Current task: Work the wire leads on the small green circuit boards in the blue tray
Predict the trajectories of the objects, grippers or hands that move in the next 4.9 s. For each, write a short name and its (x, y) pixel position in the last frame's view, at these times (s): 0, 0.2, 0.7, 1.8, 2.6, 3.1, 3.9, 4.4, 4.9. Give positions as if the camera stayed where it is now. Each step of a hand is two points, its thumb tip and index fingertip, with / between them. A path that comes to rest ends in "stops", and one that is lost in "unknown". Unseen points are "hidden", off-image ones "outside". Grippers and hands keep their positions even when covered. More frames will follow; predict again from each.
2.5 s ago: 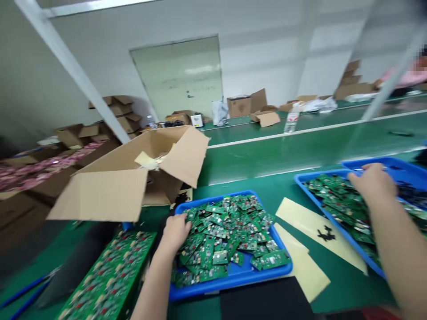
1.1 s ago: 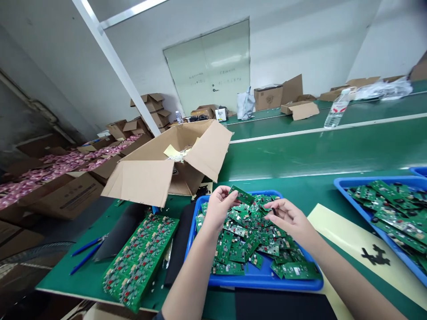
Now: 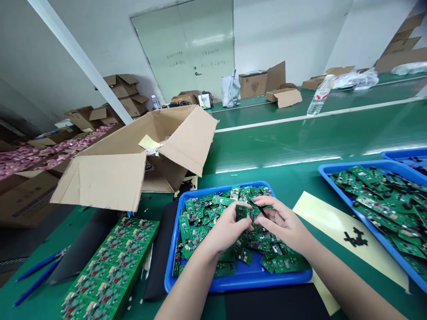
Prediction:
small green circuit board: (244, 213) (241, 212) (244, 218) (233, 208) (251, 225) (251, 226) (252, 225) (257, 223) (258, 222)
left hand: (254, 222)/(253, 210) (255, 213)/(253, 211) (260, 224)/(255, 227) (249, 203)/(247, 205) (258, 219)/(267, 218) (259, 215)/(260, 224) (259, 212)/(260, 233) (259, 217)/(257, 241) (260, 219)/(266, 225)
right hand: (259, 218)/(255, 208) (261, 225)/(252, 211) (263, 219)/(256, 223) (271, 215)/(272, 224) (264, 221)/(264, 231) (263, 220)/(264, 231) (265, 215)/(265, 226) (266, 213)/(263, 218) (265, 215)/(262, 194)

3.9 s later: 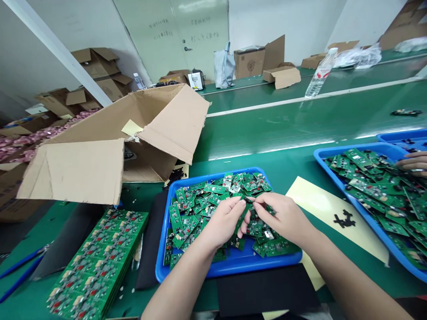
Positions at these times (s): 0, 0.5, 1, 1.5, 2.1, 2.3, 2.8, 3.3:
small green circuit board: (244, 214) (248, 212) (250, 211) (254, 207) (254, 203) (254, 203) (258, 210) (261, 214)
left hand: (250, 201)/(251, 223) (251, 206)/(248, 231) (252, 208)/(258, 214) (256, 214)/(256, 193) (254, 212)/(258, 189) (252, 209)/(257, 188) (249, 209)/(257, 192) (255, 213)/(260, 191)
right hand: (257, 204)/(257, 214) (258, 202)/(255, 207) (256, 204)/(255, 182) (260, 204)/(257, 209) (265, 213)/(257, 209) (265, 212)/(254, 208) (276, 209)/(256, 195) (263, 214)/(255, 199)

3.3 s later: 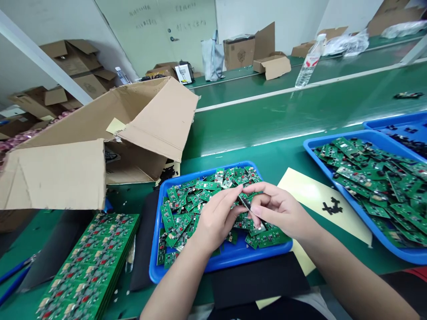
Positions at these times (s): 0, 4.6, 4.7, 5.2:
small green circuit board: (250, 209) (244, 203) (240, 201) (241, 200)
left hand: (244, 209)/(247, 187) (240, 198)/(255, 200) (238, 196)/(252, 196) (242, 197)/(254, 197)
right hand: (251, 209)/(244, 194) (251, 199)/(251, 202) (252, 198)/(251, 201) (252, 195)/(248, 199)

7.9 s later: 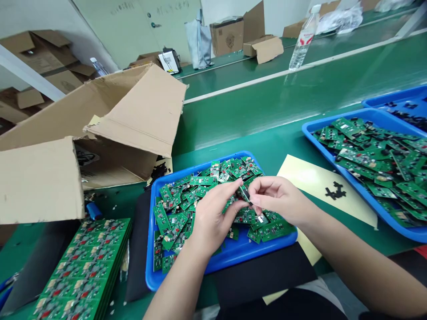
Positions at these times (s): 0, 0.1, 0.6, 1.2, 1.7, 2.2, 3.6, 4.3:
small green circuit board: (246, 196) (246, 196) (249, 210) (249, 209) (248, 213) (247, 217) (253, 215) (249, 210)
left hand: (246, 203)/(247, 182) (248, 206)/(248, 182) (249, 202)/(250, 183) (250, 202)/(251, 184) (249, 203)/(256, 187) (250, 205)/(255, 194) (252, 204)/(255, 187) (252, 192)/(257, 197)
right hand: (249, 201)/(254, 205) (250, 200)/(254, 204) (250, 192)/(251, 185) (253, 192)/(251, 202) (254, 188)/(257, 195) (252, 195)/(243, 190) (254, 190)/(254, 194) (243, 187)/(238, 191)

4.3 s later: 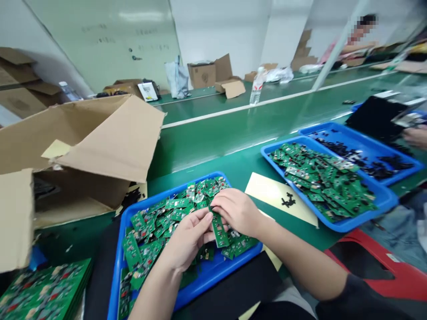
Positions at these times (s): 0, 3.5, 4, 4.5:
black foam sheet with yellow backing: (242, 290) (247, 316) outside outside
right hand: (214, 208)/(212, 212) outside outside outside

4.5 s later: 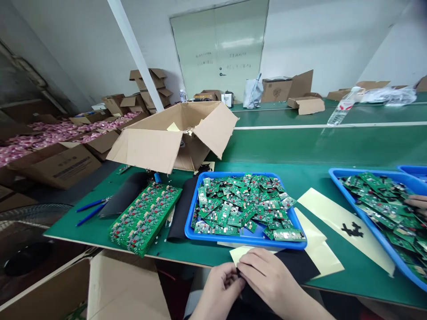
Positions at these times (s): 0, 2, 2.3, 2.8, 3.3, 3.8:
black foam sheet with yellow backing: (279, 270) (275, 261) (277, 256) stops
thin black foam strip: hidden outside (426, 275) (342, 230) (278, 192) (272, 189)
small green circuit board: hidden (284, 229) (290, 227) (293, 220) (261, 204) (258, 201)
left hand: (248, 281)/(246, 282) (269, 276)/(273, 256) (288, 237)/(292, 230) (298, 221)/(297, 221) (269, 195)/(265, 186) (267, 191)/(266, 191)
right hand: (245, 270)/(239, 275) outside outside (335, 230)/(329, 221) (279, 187)/(276, 164) (274, 193)/(269, 174)

